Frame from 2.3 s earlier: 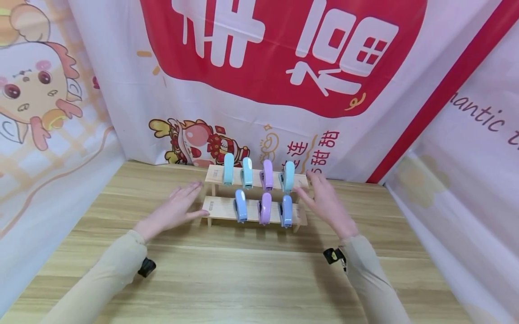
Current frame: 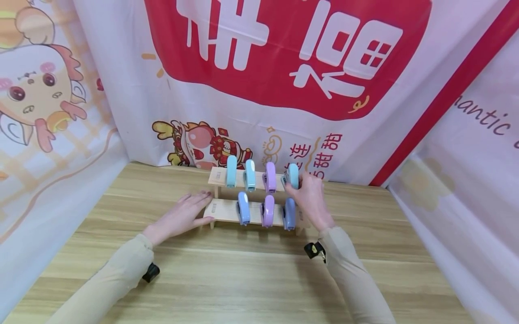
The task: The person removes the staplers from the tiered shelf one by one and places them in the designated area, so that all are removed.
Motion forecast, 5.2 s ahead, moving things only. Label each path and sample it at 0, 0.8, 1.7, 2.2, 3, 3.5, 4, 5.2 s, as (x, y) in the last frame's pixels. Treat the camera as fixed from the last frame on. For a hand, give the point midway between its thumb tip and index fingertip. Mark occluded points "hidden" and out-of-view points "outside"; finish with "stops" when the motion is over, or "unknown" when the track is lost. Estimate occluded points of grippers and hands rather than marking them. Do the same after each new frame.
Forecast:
mint green stapler: (293, 176) (316, 177) (337, 189) (338, 198) (333, 202) (332, 203) (332, 204) (330, 209)
right hand: (287, 185) (308, 185) (330, 196) (330, 204) (327, 208) (325, 210) (325, 212) (330, 197)

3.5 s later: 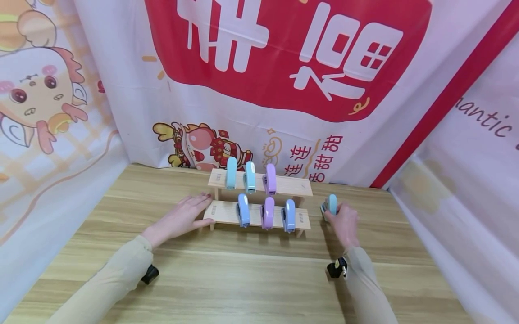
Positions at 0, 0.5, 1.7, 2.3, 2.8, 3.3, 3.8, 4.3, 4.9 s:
right hand: (325, 212) (325, 214) (330, 198) (310, 187) (286, 186) (272, 187) (263, 185) stops

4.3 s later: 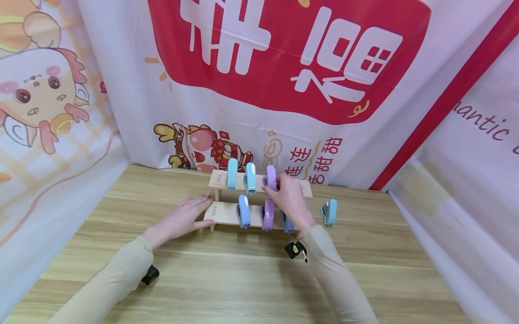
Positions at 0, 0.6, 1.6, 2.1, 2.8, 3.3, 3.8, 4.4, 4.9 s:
purple stapler: (271, 178) (271, 178) (294, 177) (318, 180) (346, 193) (355, 200) (357, 205) (354, 209) (352, 211)
right hand: (264, 186) (266, 186) (286, 184) (308, 188) (340, 199) (349, 206) (351, 212) (346, 216) (347, 218)

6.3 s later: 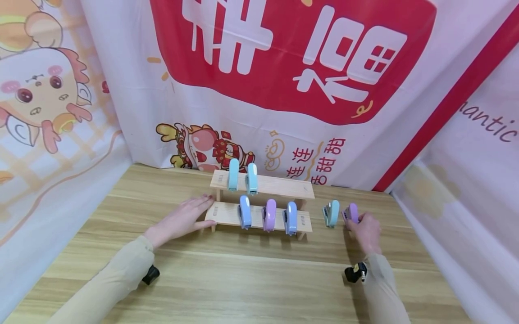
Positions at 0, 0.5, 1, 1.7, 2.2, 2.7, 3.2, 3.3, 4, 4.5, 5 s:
light aqua stapler: (252, 178) (252, 178) (252, 178) (252, 178) (252, 178) (252, 178) (253, 176) (252, 176) (253, 176) (257, 176) (274, 175)
right hand: (348, 221) (355, 207) (338, 195) (296, 186) (269, 182) (253, 181) (247, 182) (247, 182) (252, 182) (256, 183) (273, 182)

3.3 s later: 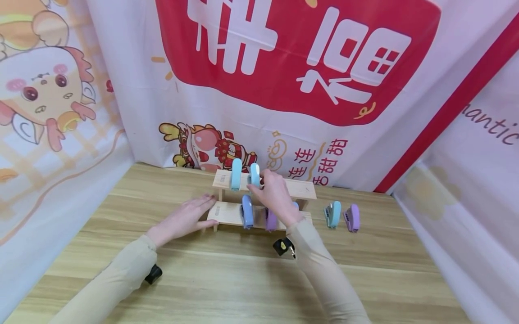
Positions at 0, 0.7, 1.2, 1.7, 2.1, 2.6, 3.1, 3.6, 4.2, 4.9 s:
light aqua stapler: (255, 176) (256, 176) (260, 176) (277, 175) (299, 177) (325, 182) (351, 191) (371, 200) (376, 209) (375, 214)
right hand: (250, 182) (254, 182) (259, 183) (276, 182) (296, 184) (321, 189) (349, 198) (368, 207) (373, 217) (372, 222)

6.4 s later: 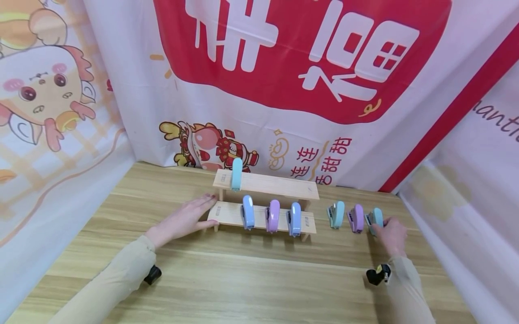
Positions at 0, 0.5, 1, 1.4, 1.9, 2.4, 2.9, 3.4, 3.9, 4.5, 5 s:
right hand: (374, 227) (375, 225) (378, 213) (362, 202) (328, 191) (293, 182) (263, 179) (240, 179) (232, 179) (235, 178) (237, 178)

